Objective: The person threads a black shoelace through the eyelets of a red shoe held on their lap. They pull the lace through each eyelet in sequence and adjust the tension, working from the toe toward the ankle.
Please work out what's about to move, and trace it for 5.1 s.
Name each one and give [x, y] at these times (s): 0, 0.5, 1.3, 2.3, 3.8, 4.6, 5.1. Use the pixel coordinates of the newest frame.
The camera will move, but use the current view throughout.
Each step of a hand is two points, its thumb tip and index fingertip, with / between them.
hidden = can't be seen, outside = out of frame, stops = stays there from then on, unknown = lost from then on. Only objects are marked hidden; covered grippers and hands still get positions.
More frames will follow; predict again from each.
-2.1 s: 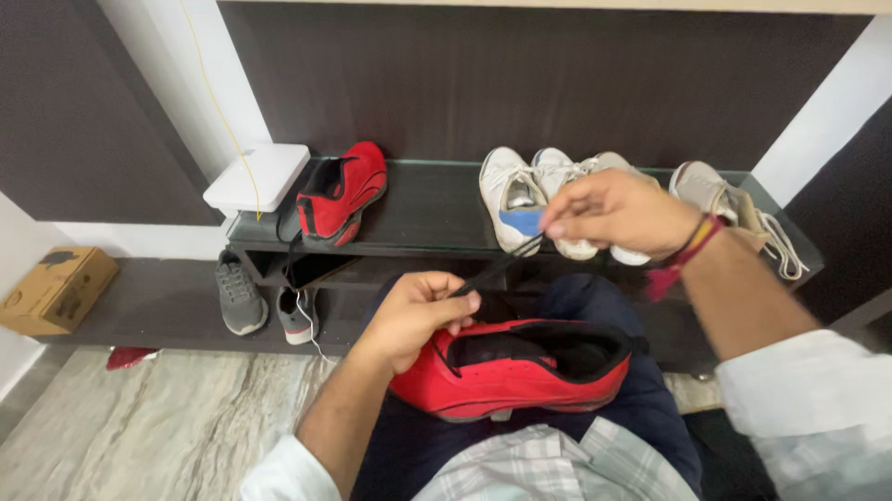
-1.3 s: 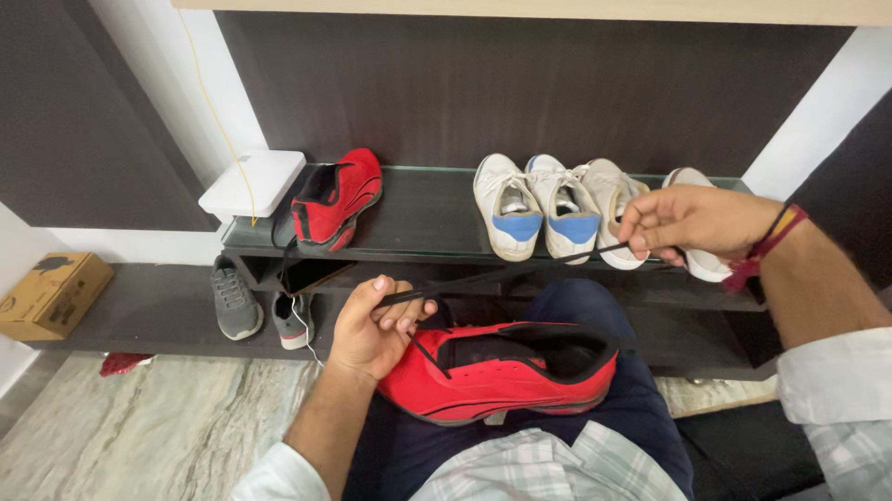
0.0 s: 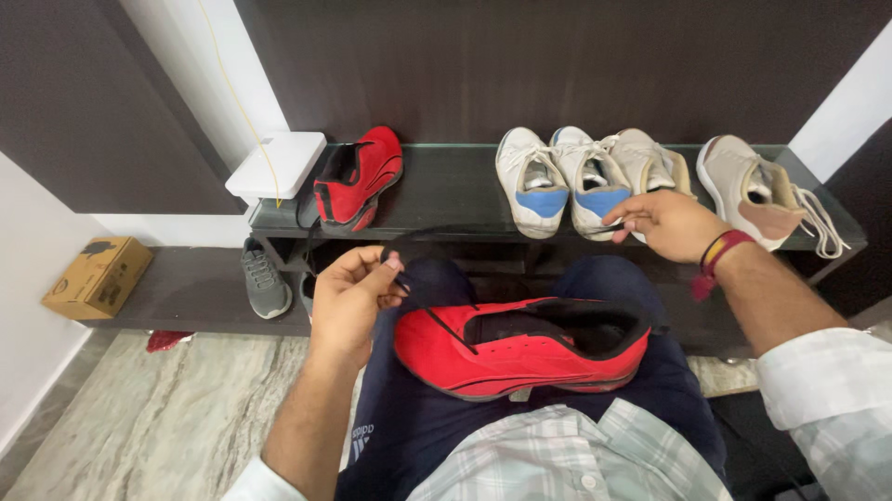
red sneaker with black lining: [521, 351] [521, 351] [530, 355] [529, 356] [529, 356] [519, 370] [517, 371]
black shoelace: [467, 230] [472, 271] [544, 314] [477, 311] [509, 395] [476, 366] [474, 368]
left hand: [393, 259]/[394, 259] [464, 269]/[457, 243] [459, 333]/[456, 334] [429, 300]/[439, 325] [496, 313]/[493, 306] stops
right hand: [629, 224]/[608, 225] [489, 295]/[475, 263] [572, 249]/[554, 240] [588, 227]/[559, 224] [569, 262]/[559, 245] [514, 324]/[527, 331] [512, 327]/[527, 338]

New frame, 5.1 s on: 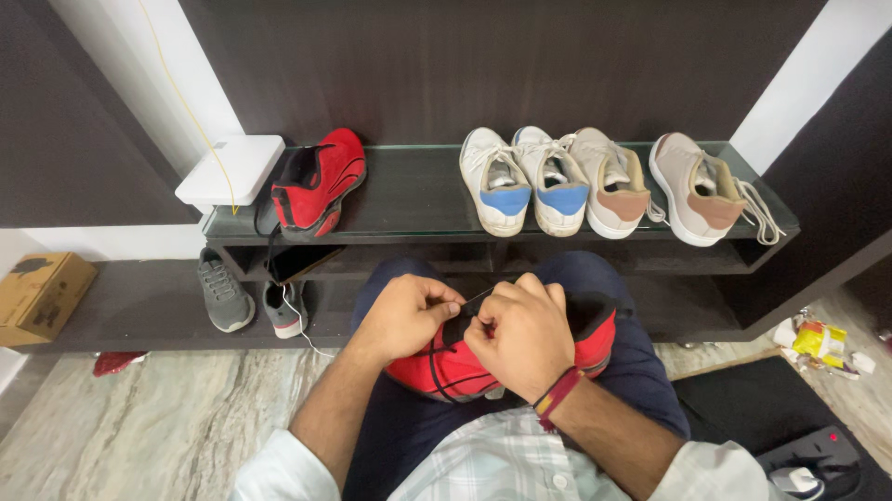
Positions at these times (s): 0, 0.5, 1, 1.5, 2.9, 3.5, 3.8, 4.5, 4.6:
black shoelace: [438, 367] [435, 367] [436, 366] [435, 368] [441, 384] [441, 380] [454, 388] [452, 379] [452, 380]
left hand: [456, 310]/[459, 305] [457, 309]/[460, 307] [455, 306]/[459, 304] [456, 306]/[460, 304] [466, 323]/[469, 314] [461, 307]/[461, 297] [454, 332]/[453, 331] [460, 328]/[465, 326] [459, 327]/[463, 326]

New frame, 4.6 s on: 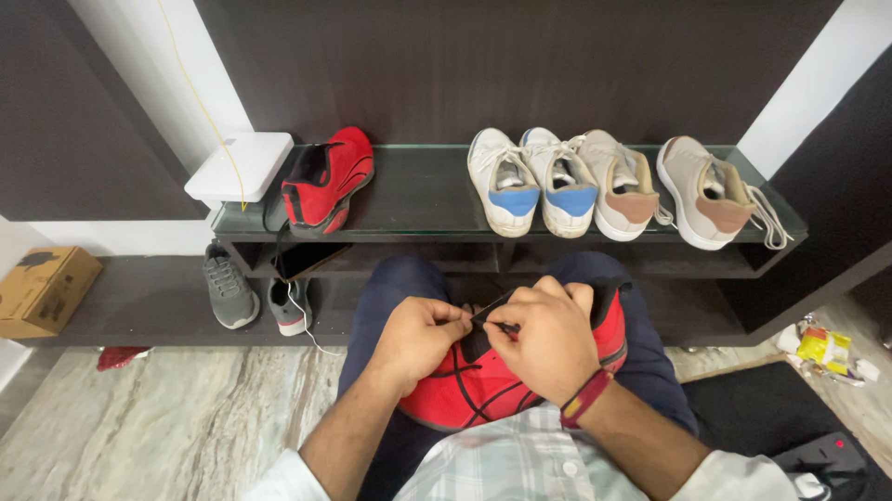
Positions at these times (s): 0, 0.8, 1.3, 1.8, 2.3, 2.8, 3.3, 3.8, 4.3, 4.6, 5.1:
red sneaker with black lining: [492, 376] [485, 382] [491, 378] [490, 381] [488, 382] [487, 383] [487, 380] [506, 375] [506, 363] stops
left hand: [469, 324]/[472, 323] [472, 332]/[476, 333] [469, 325]/[471, 317] [471, 325]/[473, 315] [469, 326]/[477, 316] [469, 327]/[474, 319] [471, 320]/[481, 312] [483, 315]/[475, 318] [463, 296]/[464, 306] [477, 308]/[478, 321] [474, 319]/[477, 315]
right hand: [488, 327]/[492, 326] [487, 333]/[495, 339] [487, 328]/[496, 334] [488, 331]/[492, 330] [489, 328]/[499, 307] [487, 330]/[494, 323] [486, 327]/[494, 314] [489, 312]/[503, 306] [507, 324]/[493, 315] [503, 328]/[494, 319] [493, 315]/[487, 315]

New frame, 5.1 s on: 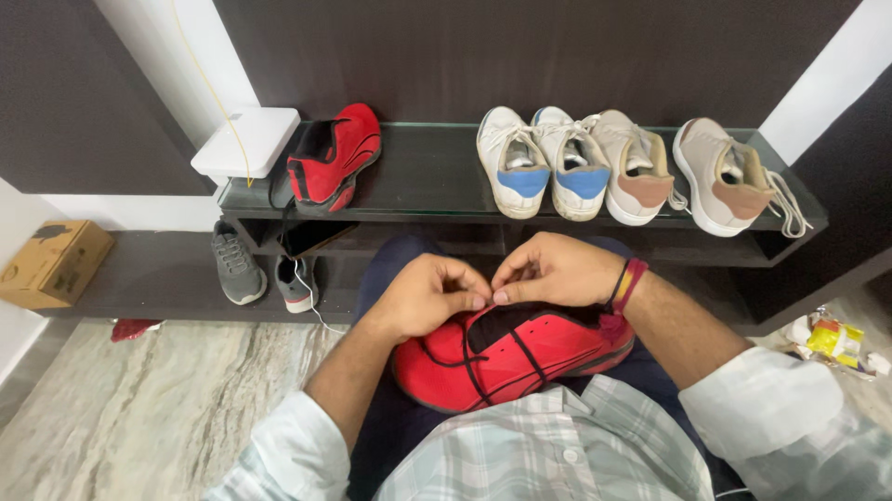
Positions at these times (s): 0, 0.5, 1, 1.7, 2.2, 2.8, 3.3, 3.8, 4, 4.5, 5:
red sneaker with black lining: [510, 351] [511, 334] [516, 332] [518, 333] [516, 338] stops
black shoelace: [471, 359] [467, 330] [492, 294] [513, 238] [492, 266] [517, 249] [483, 276] [504, 264] [503, 265] [492, 280] [483, 276]
left hand: [481, 303]/[484, 299] [476, 253]/[477, 245] [467, 254]/[471, 264] [496, 271]/[493, 269] [487, 241]/[490, 237] [482, 269]/[481, 264] [498, 249]/[503, 251] [487, 275]/[484, 275] [480, 272]/[462, 272] [469, 279]/[477, 261] [483, 300]/[490, 254]
right hand: [500, 300]/[494, 299] [489, 265]/[492, 272] [512, 219]/[513, 229] [538, 199]/[537, 204] [512, 255]/[506, 261] [577, 178]/[571, 187] [495, 281]/[489, 284] [533, 220]/[538, 228] [534, 223]/[537, 229] [534, 233]/[545, 211] [496, 267]/[475, 235]

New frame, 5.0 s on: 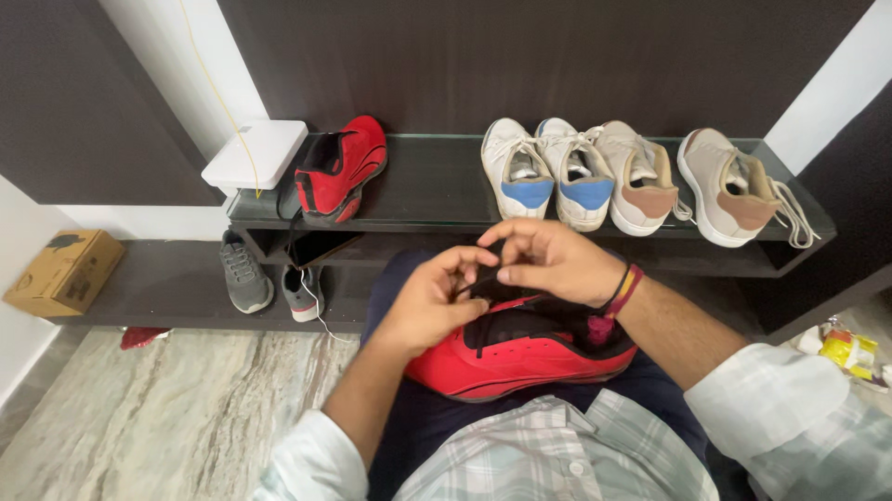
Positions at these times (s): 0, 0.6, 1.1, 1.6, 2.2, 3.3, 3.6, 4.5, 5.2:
red sneaker with black lining: [519, 351] [519, 351] [519, 351] [519, 351] [519, 351] [529, 382] [530, 383] [524, 377] [523, 377]
black shoelace: [488, 285] [440, 283] [522, 238] [458, 212] [485, 277] [482, 338] [478, 328] [480, 345] [476, 345]
left hand: [489, 310]/[495, 264] [402, 245]/[399, 234] [468, 255]/[450, 232] [507, 294]/[501, 288] [474, 264]/[475, 272] [482, 378]/[479, 354] [481, 381]/[475, 361] [477, 376]/[472, 357] [478, 374]/[472, 351]
right hand: [501, 277]/[481, 246] [544, 224]/[530, 210] [523, 240]/[503, 188] [509, 254]/[483, 199] [505, 272]/[502, 265] [501, 343]/[496, 343] [498, 357]/[495, 358] stops

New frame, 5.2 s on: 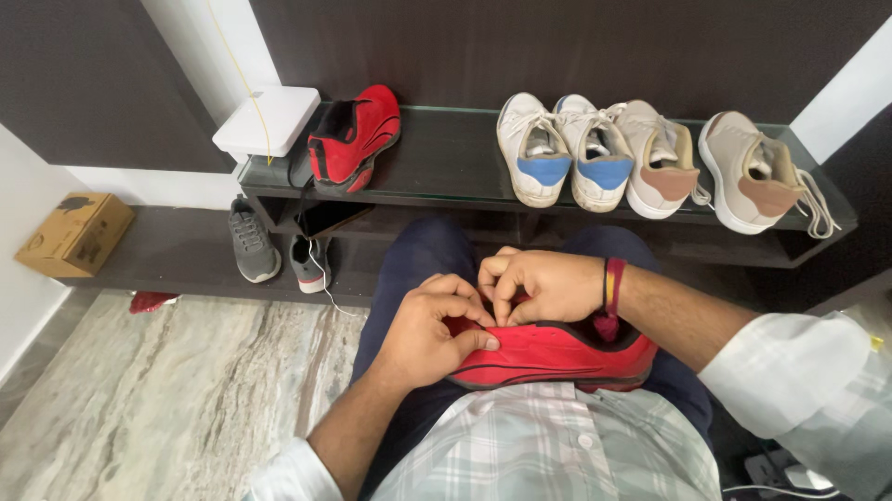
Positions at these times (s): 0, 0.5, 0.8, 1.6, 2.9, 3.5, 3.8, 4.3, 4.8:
red sneaker with black lining: [541, 351] [539, 347] [544, 349] [538, 347] [539, 343] [526, 322] [516, 289] [501, 295] [499, 293]
black shoelace: [493, 317] [492, 316] [491, 319] [496, 317] [503, 318] [504, 286] [508, 253] [487, 262] [492, 265]
left hand: [494, 346]/[490, 323] [496, 343]/[487, 321] [491, 351]/[488, 326] [486, 349]/[488, 328] [502, 342]/[498, 333] [494, 299]/[504, 293] [496, 291]/[498, 289] [476, 296]/[483, 279] [487, 297]/[492, 278]
right hand: [514, 329]/[508, 330] [512, 333]/[503, 332] [510, 332]/[506, 330] [509, 330]/[499, 308] [510, 324]/[498, 301] [515, 309]/[514, 293] [513, 297]/[502, 276] [497, 297]/[495, 293] [498, 294]/[503, 278]

